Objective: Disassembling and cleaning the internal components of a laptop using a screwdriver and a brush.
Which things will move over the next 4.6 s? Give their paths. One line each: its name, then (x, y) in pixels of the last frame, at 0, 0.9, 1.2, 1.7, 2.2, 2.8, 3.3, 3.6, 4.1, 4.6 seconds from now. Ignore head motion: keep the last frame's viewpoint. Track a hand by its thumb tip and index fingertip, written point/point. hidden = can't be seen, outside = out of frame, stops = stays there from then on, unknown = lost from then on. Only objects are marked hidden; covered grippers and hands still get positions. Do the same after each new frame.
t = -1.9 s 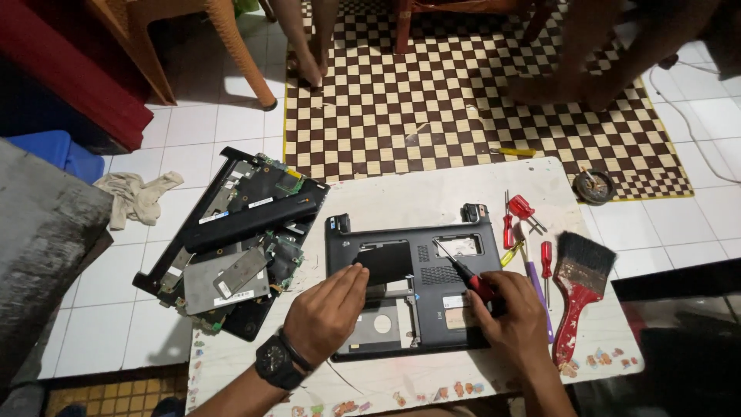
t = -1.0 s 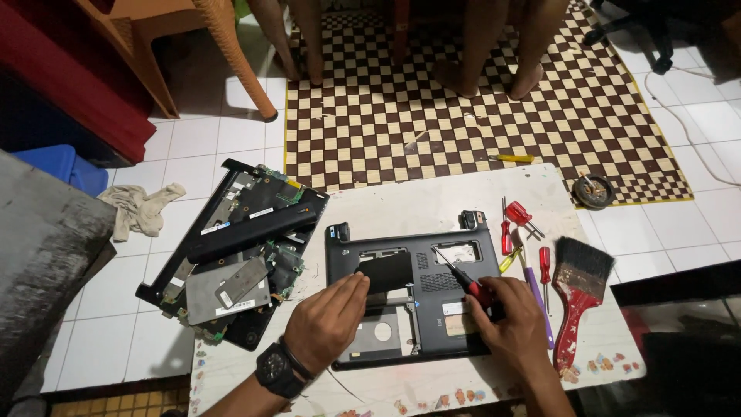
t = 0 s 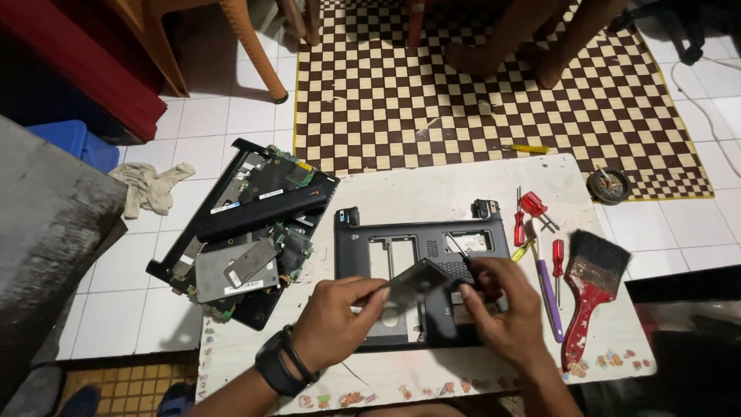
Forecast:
small laptop access cover, black outside and grey inside: (415, 284) (390, 298) (398, 296) (396, 293) (390, 287) (384, 277) (380, 267) (378, 260) (385, 260) (392, 278)
wide paintbrush with red handle: (589, 287) (594, 285) (594, 286) (613, 280) (458, 306) (439, 316) (453, 310) (448, 317) (466, 303) (469, 285)
left hand: (385, 293)/(393, 300) (376, 295)/(380, 284) (385, 292)/(388, 283) (384, 293)/(391, 286) (386, 296)/(391, 303) (372, 317)/(389, 292) (371, 278)/(375, 268) (370, 270)/(379, 267) (377, 271)/(386, 276) (384, 279)/(395, 289)
right hand: (466, 288)/(471, 264) (588, 288)/(596, 292) (579, 305)/(592, 323) (606, 315)/(626, 313) (473, 346)/(472, 326) (461, 353)/(460, 337) (471, 343)/(470, 329) (473, 351)/(468, 336) (491, 337)/(487, 332) (486, 324)/(483, 315)

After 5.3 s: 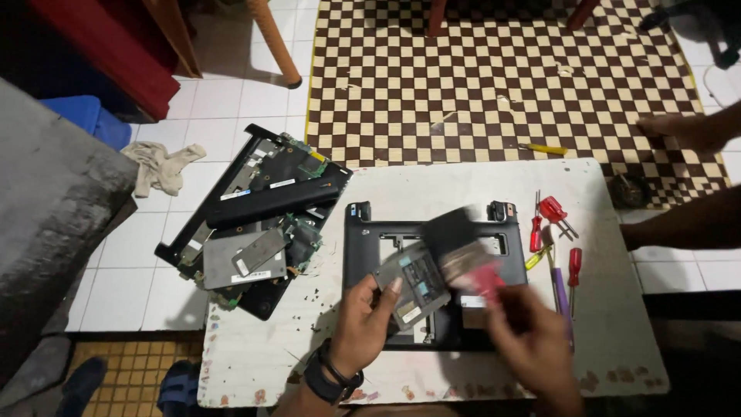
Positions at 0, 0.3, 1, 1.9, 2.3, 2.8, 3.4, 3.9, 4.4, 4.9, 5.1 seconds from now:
small laptop access cover, black outside and grey inside: (412, 285) (340, 260) (236, 247) (239, 249) (239, 250) (243, 252) stops
screwdriver with red and black handle: (493, 276) (493, 276) (493, 276) (493, 276) (493, 276) (493, 276) (489, 274) (543, 262) (544, 267) (528, 250) (528, 250)
wide paintbrush with red handle: (476, 271) (508, 265) (523, 267) (550, 263) (561, 265) (573, 257) (525, 253) (589, 255) (588, 260) (590, 263) (564, 262)
left hand: (399, 285)/(411, 273) (325, 263)/(329, 246) (221, 248)/(199, 238) (228, 248)/(205, 246) (232, 249)/(208, 248) (238, 253)/(211, 245) (232, 250)/(203, 246) (305, 302)/(282, 279) (359, 325)/(345, 306) (371, 339)/(357, 309) (376, 345)/(365, 317)
right hand: (487, 310)/(486, 305) (519, 304)/(527, 300) (528, 306)/(545, 282) (547, 304)/(545, 286) (559, 306)/(555, 286) (539, 302)/(542, 284) (488, 296)/(505, 282) (536, 280)/(554, 280) (533, 284)/(552, 282) (586, 330)/(581, 271) (548, 324)/(559, 273)

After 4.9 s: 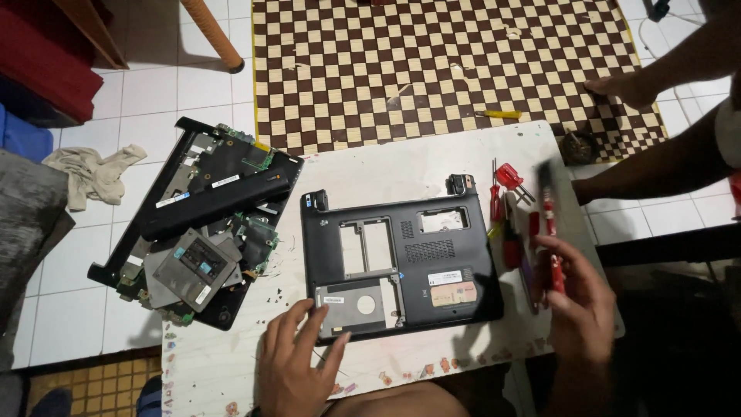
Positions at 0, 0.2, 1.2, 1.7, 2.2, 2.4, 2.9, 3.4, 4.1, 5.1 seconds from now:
wide paintbrush with red handle: (551, 232) (527, 233) (454, 235) (447, 247) (422, 273) (422, 263) (383, 235) (340, 222) (358, 291) (450, 237)
left hand: (345, 336)/(327, 308) (351, 341)/(336, 314) (353, 340)/(339, 319) (339, 347)/(319, 325) (342, 344)/(330, 333) (342, 346)/(331, 332) (343, 344)/(331, 333) (344, 343)/(332, 333) (338, 341)/(330, 347) (343, 338)/(331, 330)
right hand: (553, 298)/(543, 239) (517, 297)/(523, 245) (456, 259)/(445, 223) (461, 281)/(431, 239) (447, 291)/(423, 277) (440, 274)/(389, 243) (385, 252)/(352, 224) (368, 236)/(321, 225) (379, 298)/(386, 300) (455, 232)/(459, 245)

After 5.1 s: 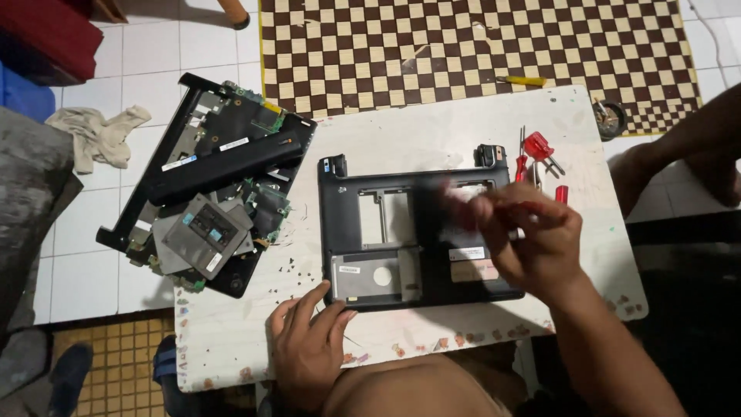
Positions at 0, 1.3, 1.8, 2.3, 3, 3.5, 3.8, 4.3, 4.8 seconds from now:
wide paintbrush with red handle: (475, 211) (562, 221) (550, 295) (616, 312) (566, 302) (610, 301) (659, 300) (483, 316) (521, 189)
left hand: (354, 310)/(342, 302) (352, 310)/(344, 303) (347, 311)/(341, 305) (348, 310)/(341, 305) (343, 318)/(348, 315) (344, 311)/(340, 309) stops
right hand: (481, 206)/(484, 220) (586, 213)/(572, 219) (589, 318)/(571, 326) (660, 319)/(643, 311) (541, 298)/(550, 262) (599, 302)/(597, 303) (651, 304)/(656, 284) (491, 327)/(471, 285) (526, 197)/(518, 175)

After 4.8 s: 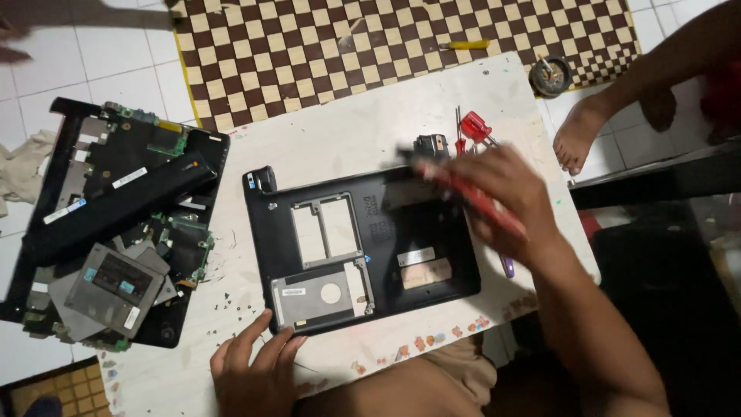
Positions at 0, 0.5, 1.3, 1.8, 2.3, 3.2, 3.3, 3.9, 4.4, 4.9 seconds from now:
wide paintbrush with red handle: (454, 185) (409, 202) (348, 241) (309, 280) (339, 261) (378, 330) (379, 297) (292, 295) (284, 286) (293, 283)
left hand: (298, 339)/(290, 332) (301, 340)/(295, 329) (302, 337)/(287, 332) (298, 337)/(287, 336) (301, 339)/(288, 334) (301, 338)/(286, 335) (299, 337)/(286, 335) (289, 346)/(284, 350) (291, 353)/(283, 352) (295, 350)/(285, 338)
right hand: (461, 193)/(449, 170) (410, 219)/(400, 203) (362, 249)/(346, 245) (350, 269)/(320, 288) (354, 277)/(353, 279) (383, 342)/(380, 337) (389, 321)/(385, 312) (291, 320)/(275, 309) (286, 310)/(282, 308) (291, 310)/(292, 302)

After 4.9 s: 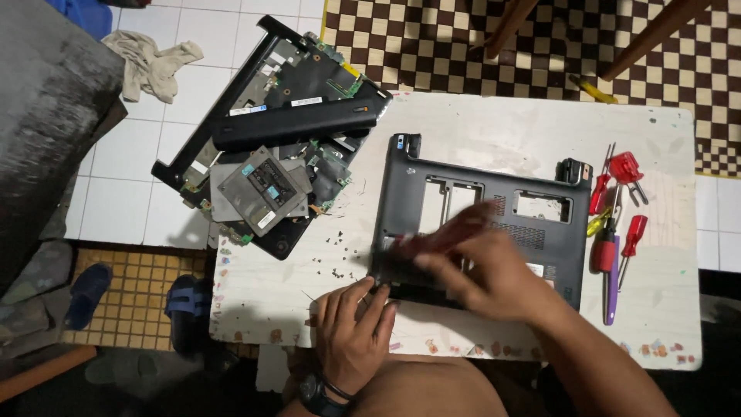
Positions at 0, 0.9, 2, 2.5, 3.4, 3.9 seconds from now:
wide paintbrush with red handle: (428, 241) (444, 184) (484, 112) (453, 84) (608, 117) (616, 138)
right hand: (423, 263)/(415, 258) (430, 203)/(432, 200) (471, 133)/(463, 121) (440, 107)/(432, 98) (586, 139)/(589, 139) (595, 156)/(591, 143)

